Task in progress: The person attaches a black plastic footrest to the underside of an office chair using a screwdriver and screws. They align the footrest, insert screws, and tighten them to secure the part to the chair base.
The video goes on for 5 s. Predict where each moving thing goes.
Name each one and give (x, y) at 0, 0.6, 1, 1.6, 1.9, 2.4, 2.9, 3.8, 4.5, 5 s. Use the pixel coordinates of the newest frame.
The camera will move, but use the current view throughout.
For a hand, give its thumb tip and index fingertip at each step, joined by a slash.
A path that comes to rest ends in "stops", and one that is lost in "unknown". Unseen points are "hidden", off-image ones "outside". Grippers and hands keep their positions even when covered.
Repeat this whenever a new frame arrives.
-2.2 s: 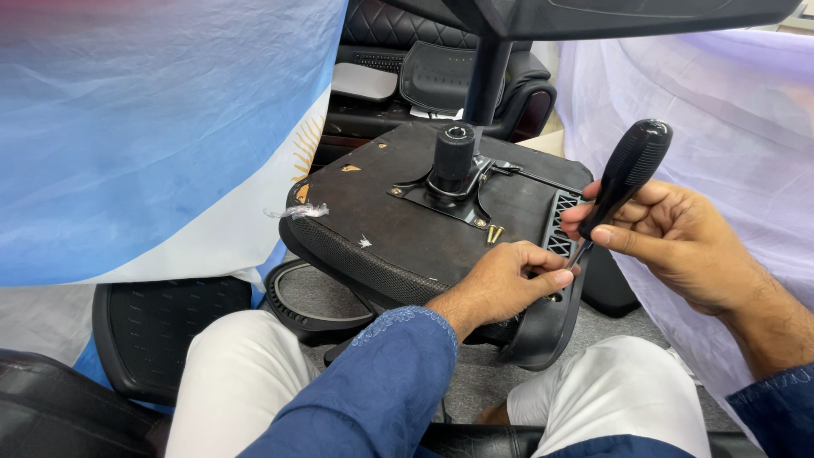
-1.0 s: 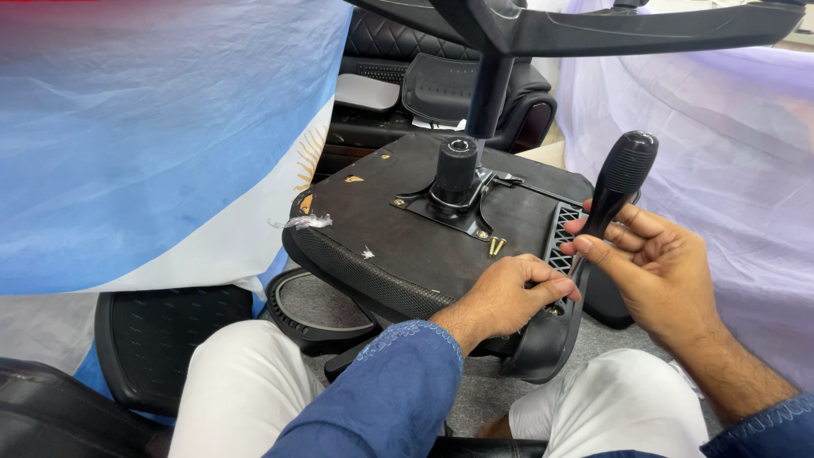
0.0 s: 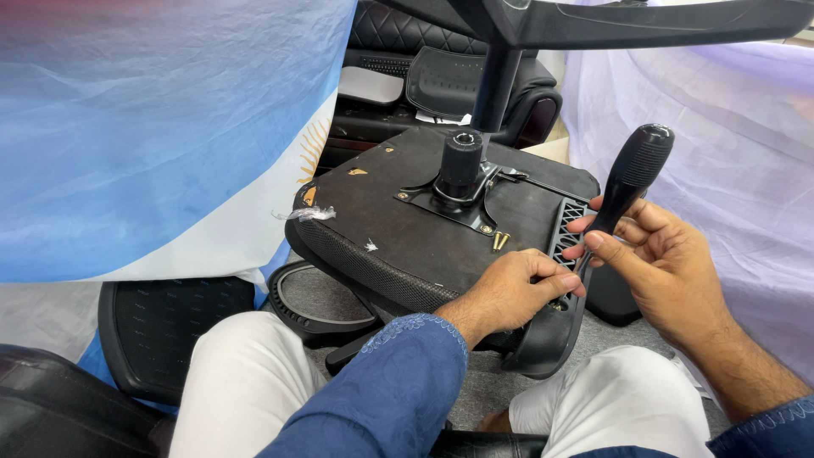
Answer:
black-handled screwdriver: (618, 201) (617, 200) (612, 198) (616, 204) (621, 205) (621, 206) (613, 203) (598, 198) (611, 199) (606, 202)
right hand: (596, 238)/(590, 204) (598, 236)/(589, 203) (604, 239)/(585, 185) (609, 228)/(583, 199) (603, 239)/(591, 214) (601, 240)/(590, 214) (606, 246)/(584, 210) (599, 232)/(575, 184) (586, 235)/(594, 205) (594, 243)/(578, 207)

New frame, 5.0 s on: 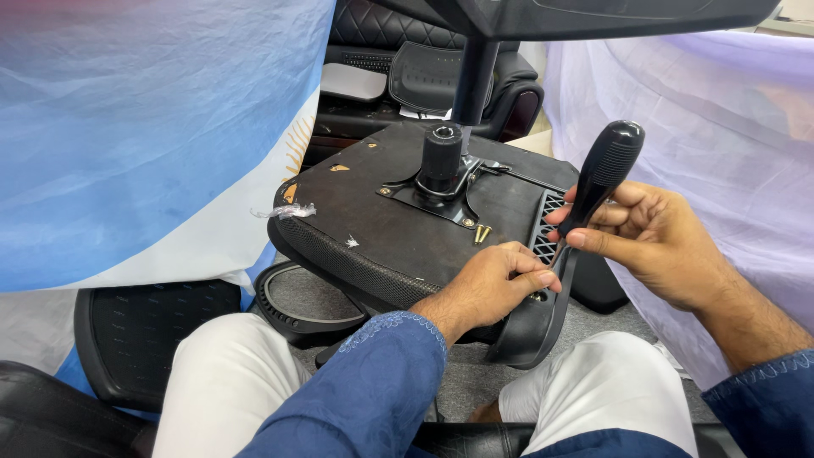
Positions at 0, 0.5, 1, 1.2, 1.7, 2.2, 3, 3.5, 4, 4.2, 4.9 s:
black-handled screwdriver: (590, 196) (599, 198) (600, 160) (581, 154) (528, 184) (477, 193) (431, 227) (440, 246) stops
black office chair: (421, 215) (421, 215) (421, 215) (426, 212) (443, 199) (436, 211) stops
black plastic footrest: (543, 279) (543, 279) (543, 279) (546, 275) (530, 270) (518, 298) (518, 298) (518, 298) (518, 298) (534, 290) (533, 289)
brass screw: (537, 296) (537, 299) (481, 334) stops
brass screw: (485, 234) (485, 234) (485, 234) (485, 234) (485, 234) (464, 243) (456, 234) (476, 214) (525, 215) (533, 226) (536, 229)
brass screw: (478, 233) (478, 233) (478, 233) (478, 233) (478, 233) (454, 245) (452, 258) stops
left hand: (554, 279)/(555, 289) (553, 281)/(555, 290) (549, 292)/(545, 246) (555, 311)/(523, 245) (507, 307)/(495, 250) (468, 261)/(449, 245) (445, 245)/(446, 237) (457, 221)/(460, 207) (531, 272)/(494, 231) (554, 315)/(514, 255) (534, 306)/(514, 257)
right hand: (579, 238)/(564, 202) (576, 238)/(577, 199) (588, 191)/(575, 161) (573, 171)/(557, 156) (536, 216)/(526, 190) (487, 219)/(473, 216) (454, 240)/(441, 230) (495, 210)/(480, 198) (530, 219)/(515, 215) (536, 228)/(521, 215) (537, 245)/(529, 227)

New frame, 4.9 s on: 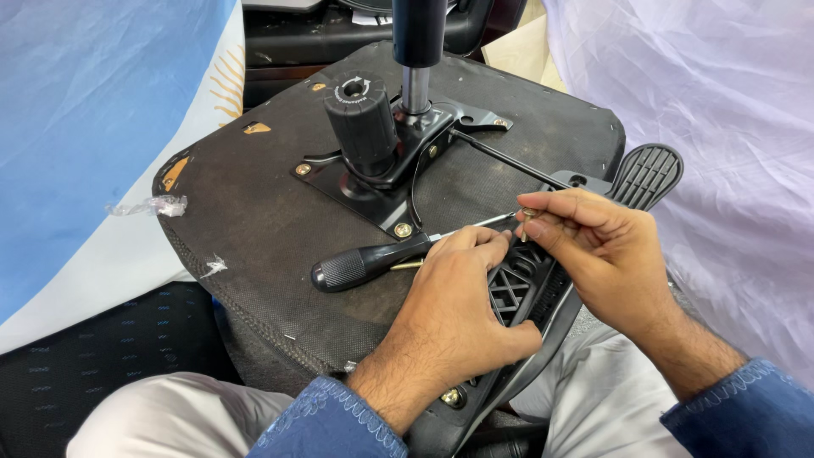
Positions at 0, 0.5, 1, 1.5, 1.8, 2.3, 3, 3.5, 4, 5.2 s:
black plastic footrest: (529, 294) (527, 296) (524, 298) (532, 299) (539, 300) stops
brass screw: (527, 221) (525, 255) (519, 273) (517, 283) hidden hidden hidden hidden hidden hidden
left hand: (530, 324)/(502, 247) (527, 334)/(504, 237) (522, 339)/(499, 240) (530, 335)/(511, 248) (540, 348)/(516, 257) (543, 339)/(517, 259) (542, 342)/(521, 261) (545, 340)/(516, 257) (547, 341)/(514, 260) (548, 334)/(513, 247)
right hand: (534, 229)/(522, 202) (538, 266)/(526, 241) (534, 279)/(521, 268) (524, 280)/(524, 261) (529, 281)/(520, 264) (528, 267)/(548, 246) (535, 265)/(557, 269) (544, 265)/(568, 279) (545, 270)/(557, 258) (529, 270)/(574, 283)

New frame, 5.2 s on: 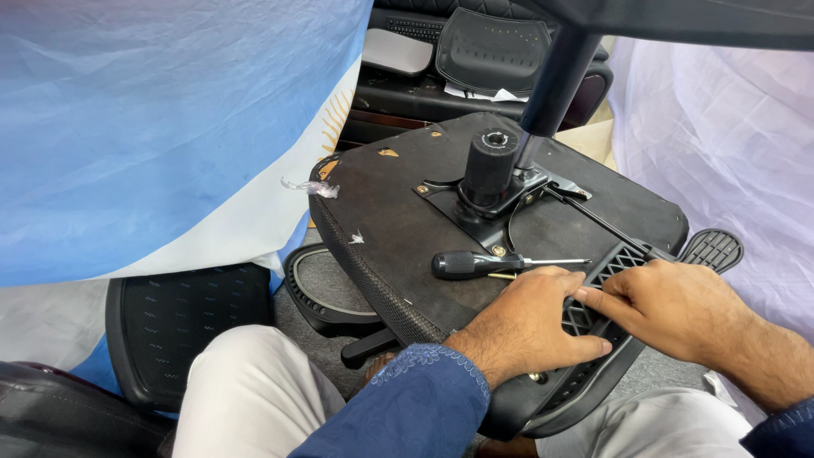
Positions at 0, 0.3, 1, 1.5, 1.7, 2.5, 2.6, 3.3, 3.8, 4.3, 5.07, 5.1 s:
left hand: (605, 349)/(576, 277) (602, 348)/(572, 274) (601, 347)/(571, 276) (593, 346)/(563, 271) (598, 349)/(574, 281) (599, 344)/(570, 277) (597, 348)/(578, 296) (598, 350)/(567, 272) stops
right hand: (586, 299)/(621, 318) (594, 296)/(617, 305) (575, 289)/(597, 298) (595, 294)/(598, 290) (582, 289)/(592, 292) (580, 290)/(608, 298) (590, 290)/(606, 287) (597, 293)/(603, 291) (593, 293)/(603, 290) (582, 293)/(608, 301) stops

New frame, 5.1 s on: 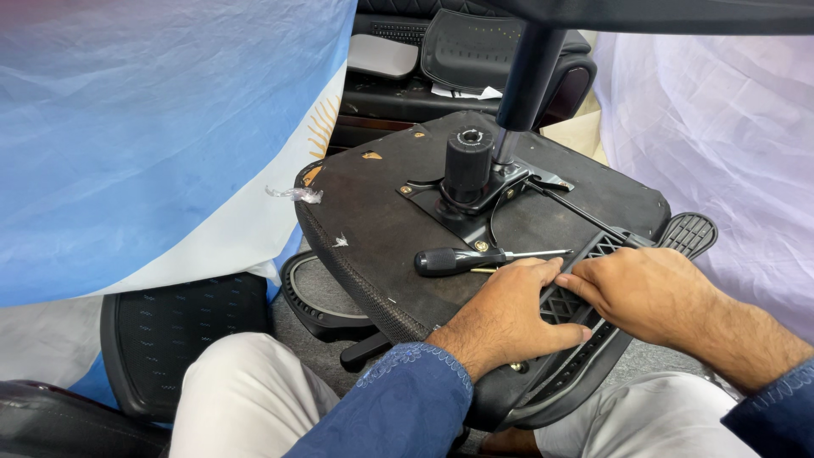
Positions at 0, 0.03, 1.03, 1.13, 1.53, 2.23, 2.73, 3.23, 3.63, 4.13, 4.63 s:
black-handled screwdriver: (473, 260) (473, 260) (473, 260) (473, 260) (497, 255) (463, 250) (530, 209) (626, 152) (645, 154) (639, 170) (633, 171)
left hand: (583, 338)/(554, 266) (584, 338)/(553, 264) (584, 336)/(553, 260) (585, 336)/(554, 262) (510, 267)/(506, 226) (453, 267)/(450, 230) (506, 230)/(544, 187) (584, 311)/(563, 265) (579, 335)/(562, 284) (571, 333)/(557, 283) (572, 334)/(561, 284)
right hand: (564, 288)/(596, 295) (564, 289)/(596, 297) (574, 276)/(588, 283) (588, 262)/(602, 273) (571, 294)/(555, 280) (560, 293)/(558, 283) (551, 237)/(551, 180) (603, 170)/(600, 149) (626, 161)/(615, 164) (621, 180)/(608, 175) (612, 183)/(604, 181)

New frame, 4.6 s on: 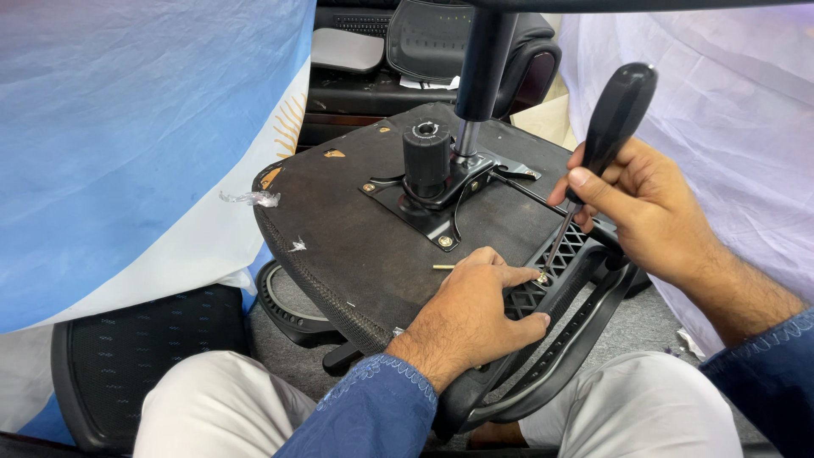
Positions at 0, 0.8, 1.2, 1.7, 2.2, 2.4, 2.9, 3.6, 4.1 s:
black-handled screwdriver: (595, 162) (594, 165) (599, 161) (596, 162) (598, 169) (601, 176) (580, 178) (586, 179) (556, 181)
left hand: (545, 330)/(534, 279) (544, 325)/(538, 281) (546, 327)/(530, 282) (547, 327)/(533, 281) (546, 331)/(529, 284) (540, 267)/(536, 242) (562, 265)/(561, 259) (554, 254)/(556, 254) (552, 260)/(553, 257)
right hand: (577, 174)/(569, 172) (578, 178)/(568, 173) (584, 174)/(572, 169) (580, 181)/(569, 174) (566, 206)/(576, 184) (559, 205)/(579, 186) (565, 201)/(548, 162) (584, 212)/(559, 170) (570, 213)/(549, 162)

